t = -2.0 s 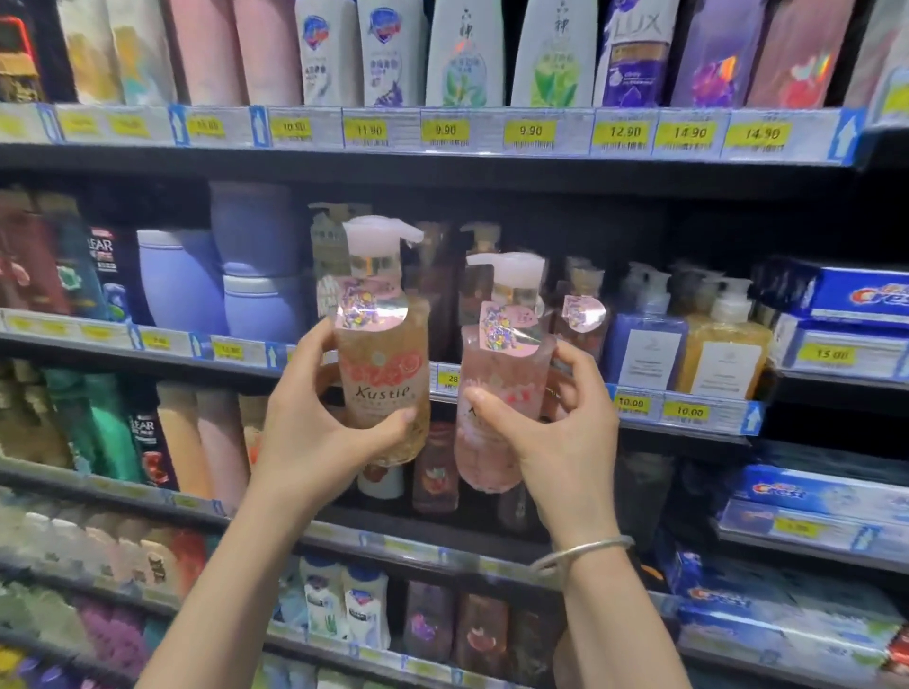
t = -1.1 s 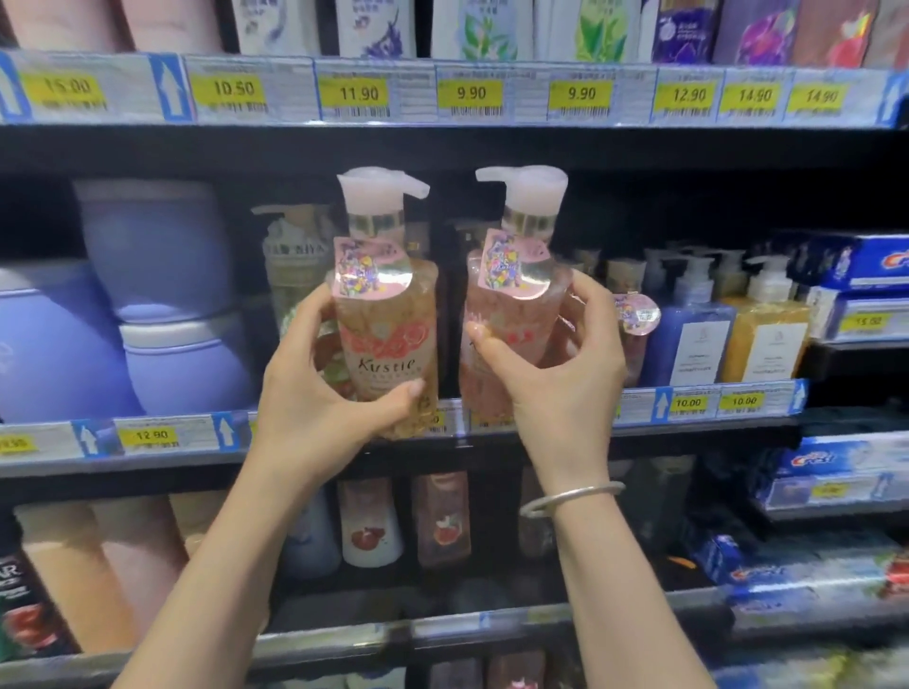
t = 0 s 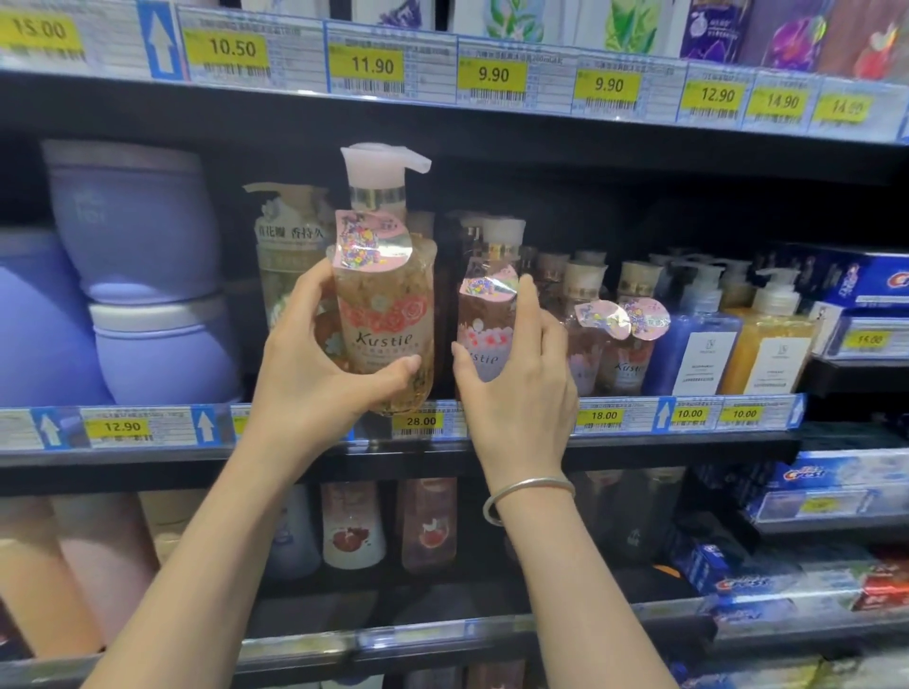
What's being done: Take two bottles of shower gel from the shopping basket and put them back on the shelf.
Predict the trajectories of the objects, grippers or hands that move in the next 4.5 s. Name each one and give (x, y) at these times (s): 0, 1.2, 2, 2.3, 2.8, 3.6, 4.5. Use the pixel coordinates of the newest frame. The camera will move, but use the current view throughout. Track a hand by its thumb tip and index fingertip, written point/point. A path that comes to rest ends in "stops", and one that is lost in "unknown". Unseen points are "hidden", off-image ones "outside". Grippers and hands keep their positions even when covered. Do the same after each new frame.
amber Kustie pump bottle with rose label: (385, 301) (397, 296) (416, 323) (414, 324) (418, 322) (425, 337) hidden
left hand: (415, 358)/(360, 261) (425, 354)/(377, 256) (440, 374)/(401, 287) (444, 375)/(396, 288) (434, 361)/(411, 294) (351, 389)/(336, 350) unknown
right hand: (458, 344)/(524, 275) (460, 361)/(542, 290) (494, 357)/(554, 306) (499, 364)/(548, 315) (495, 377)/(540, 327) (456, 408)/(476, 350) unknown

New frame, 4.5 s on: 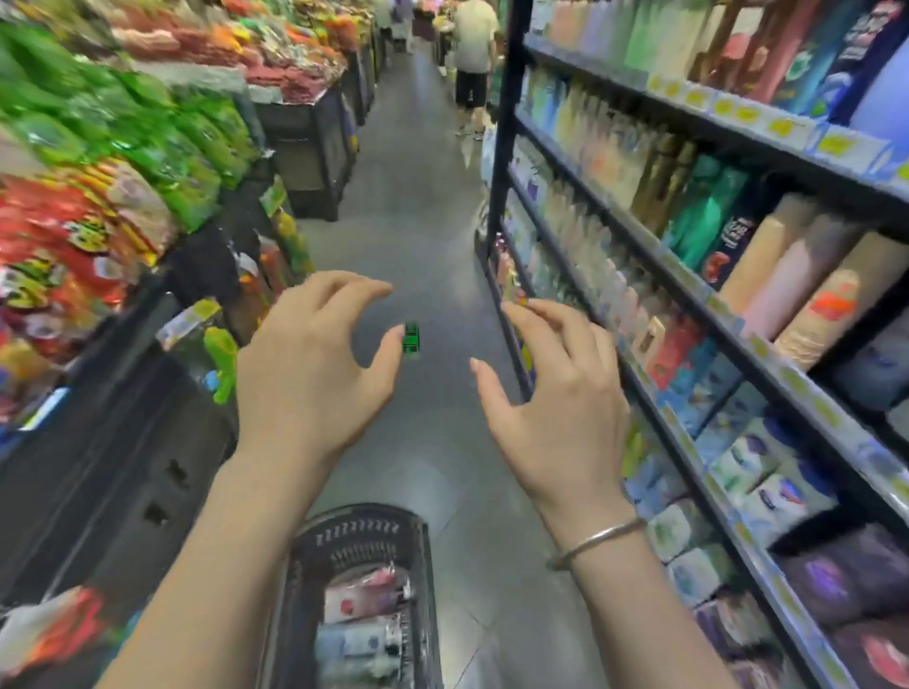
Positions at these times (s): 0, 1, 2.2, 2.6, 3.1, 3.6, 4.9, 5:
pink Safeguard pump bottle: (362, 599) (362, 599) (362, 599) (362, 599) (367, 598) (368, 598) (354, 488) (353, 473)
white and blue Safeguard pump bottle: (358, 638) (358, 638) (358, 638) (358, 638) (354, 638) (364, 642) (395, 558) (402, 551)
left hand: (395, 323)/(386, 287) (217, 429)/(226, 394) (366, 559)/(378, 544) (370, 602)/(379, 573) (346, 624)/(373, 583) (342, 621)/(371, 584) (355, 539)/(360, 465) (358, 530)/(360, 448)
right hand: (482, 359)/(508, 306) (263, 460)/(300, 424) (360, 585)/(383, 586) (356, 614)/(379, 624) (353, 621)/(384, 645) (350, 633)/(381, 635) (364, 558)/(422, 556) (372, 553)/(433, 551)

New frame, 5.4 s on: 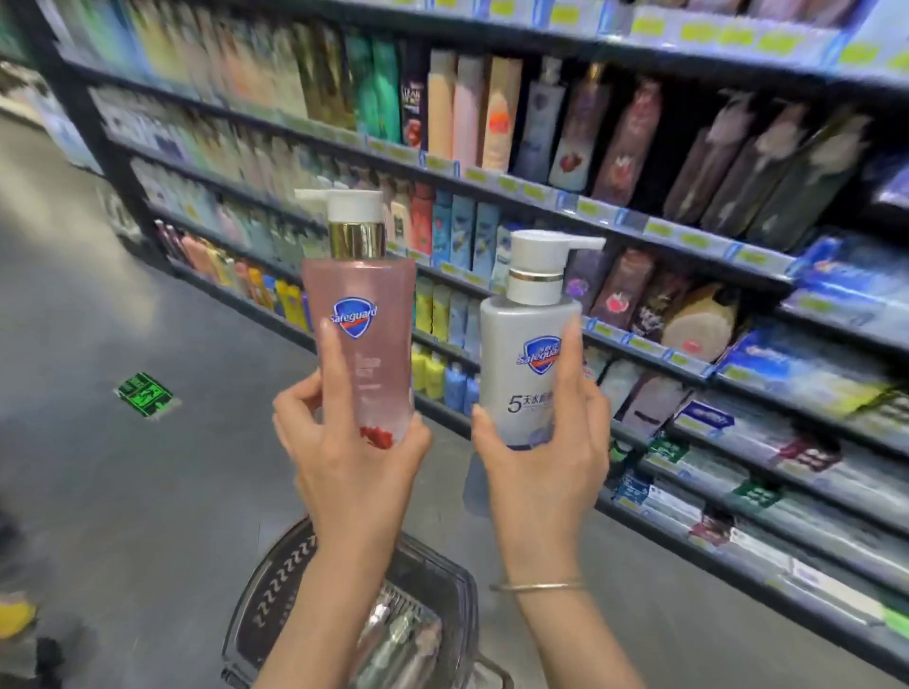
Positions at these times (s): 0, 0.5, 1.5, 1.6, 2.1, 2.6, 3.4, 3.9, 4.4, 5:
pink Safeguard pump bottle: (361, 348) (682, 200) (773, 50) (721, 53) (631, 33) (552, 36) (466, 83) (456, 140) (453, 133) (452, 134)
white and blue Safeguard pump bottle: (525, 384) outside (874, 135) (836, 124) (717, 96) (642, 98) (550, 131) (540, 129) (531, 122) (530, 132)
left hand: (417, 425)/(324, 324) (588, 374)/(544, 176) (682, 191)/(671, 54) (651, 187)/(643, 55) (603, 144)/(586, 31) (547, 136)/(534, 30) (488, 144)/(459, 73) (475, 181)/(445, 125) stops
right hand: (474, 416)/(578, 325) (710, 361)/outside (758, 205)/outside (734, 189)/(877, 79) (656, 148)/(751, 58) (596, 138)/(674, 63) (527, 149)/(583, 101) (518, 142)/(568, 106) (513, 131)/(552, 100) (511, 141)/(549, 110)

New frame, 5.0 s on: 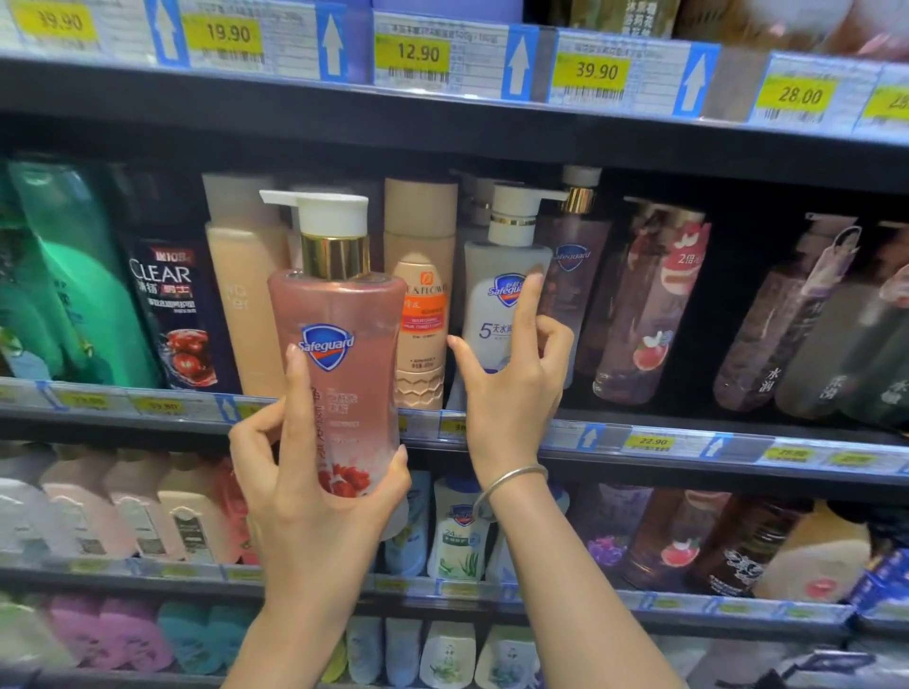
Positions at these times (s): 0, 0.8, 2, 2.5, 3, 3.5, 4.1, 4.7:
pink Safeguard pump bottle: (338, 384) (389, 378) (604, 291) (597, 322) (581, 302) (574, 298) (574, 298) hidden
left hand: (400, 458)/(290, 346) (445, 452)/(357, 336) (639, 359)/(619, 268) (627, 385)/(595, 297) (615, 380)/(578, 286) (623, 384)/(574, 292) (769, 251)/(715, 232) unknown
right hand: (453, 337)/(550, 273) (518, 376)/(557, 310) (655, 411)/(680, 390) (655, 414)/(675, 398) (655, 416)/(674, 400) (654, 421)/(680, 397) (839, 251)/(850, 228) unknown

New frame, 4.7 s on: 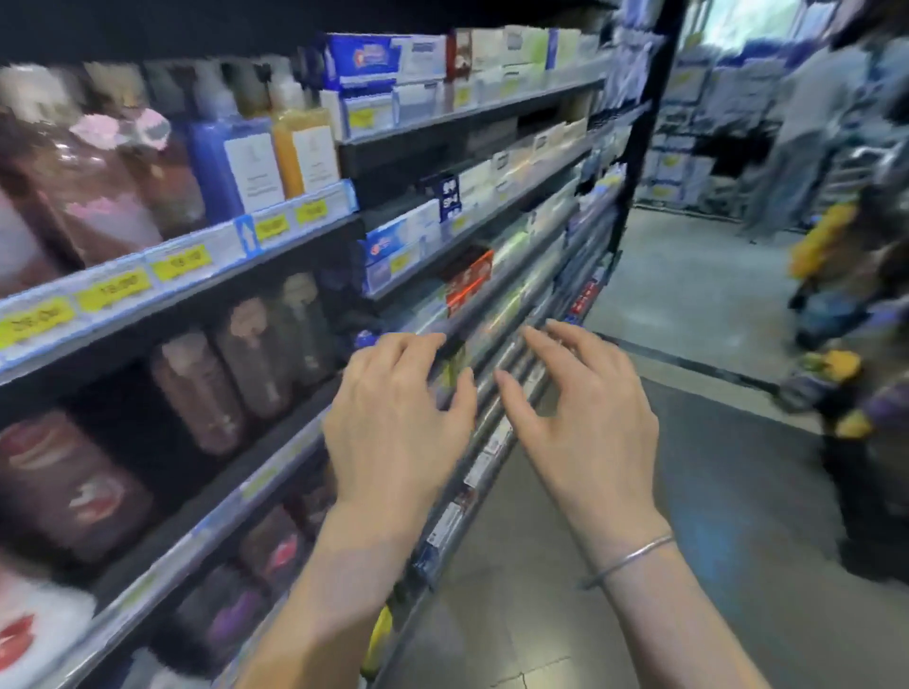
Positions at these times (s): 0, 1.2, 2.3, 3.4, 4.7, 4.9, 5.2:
left hand: (460, 372)/(439, 345) outside unknown
right hand: (509, 369)/(527, 331) outside unknown

